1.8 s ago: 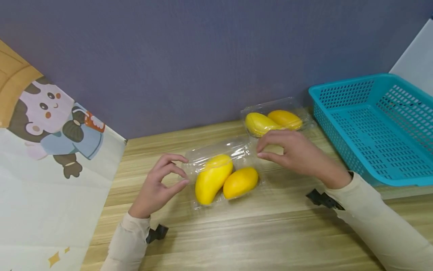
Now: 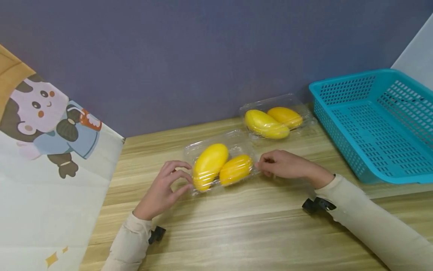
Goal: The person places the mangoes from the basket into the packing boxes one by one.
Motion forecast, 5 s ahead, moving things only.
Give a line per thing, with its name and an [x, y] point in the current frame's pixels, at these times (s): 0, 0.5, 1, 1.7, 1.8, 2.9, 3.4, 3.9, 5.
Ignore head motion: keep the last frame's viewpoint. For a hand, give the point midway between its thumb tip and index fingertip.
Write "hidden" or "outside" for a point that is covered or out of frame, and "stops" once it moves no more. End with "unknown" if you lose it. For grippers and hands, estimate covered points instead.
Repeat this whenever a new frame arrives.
left hand: [192, 187] [182, 181] [193, 191] [196, 194] [196, 193] [195, 195] [195, 195] [195, 194] [207, 184]
right hand: [264, 170] [262, 170] [262, 171] [263, 171] [263, 171] [263, 173] [263, 173] [263, 172] [243, 172]

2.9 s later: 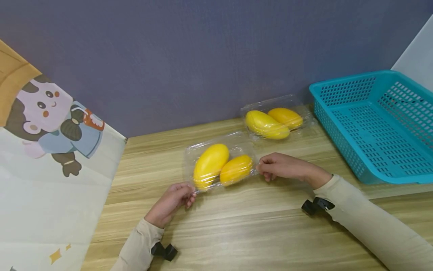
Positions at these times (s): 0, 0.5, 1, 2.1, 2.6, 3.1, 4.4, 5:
clear plastic clamshell box with two mangoes: [221, 162] [221, 162] [220, 161] [221, 161] [219, 160] [217, 156] [213, 137] [212, 133]
left hand: [196, 194] [195, 194] [196, 194] [208, 183] [207, 180] [205, 175] [199, 150] [198, 144]
right hand: [263, 173] [263, 173] [263, 172] [243, 171] [238, 171] [233, 166] [224, 144] [222, 138]

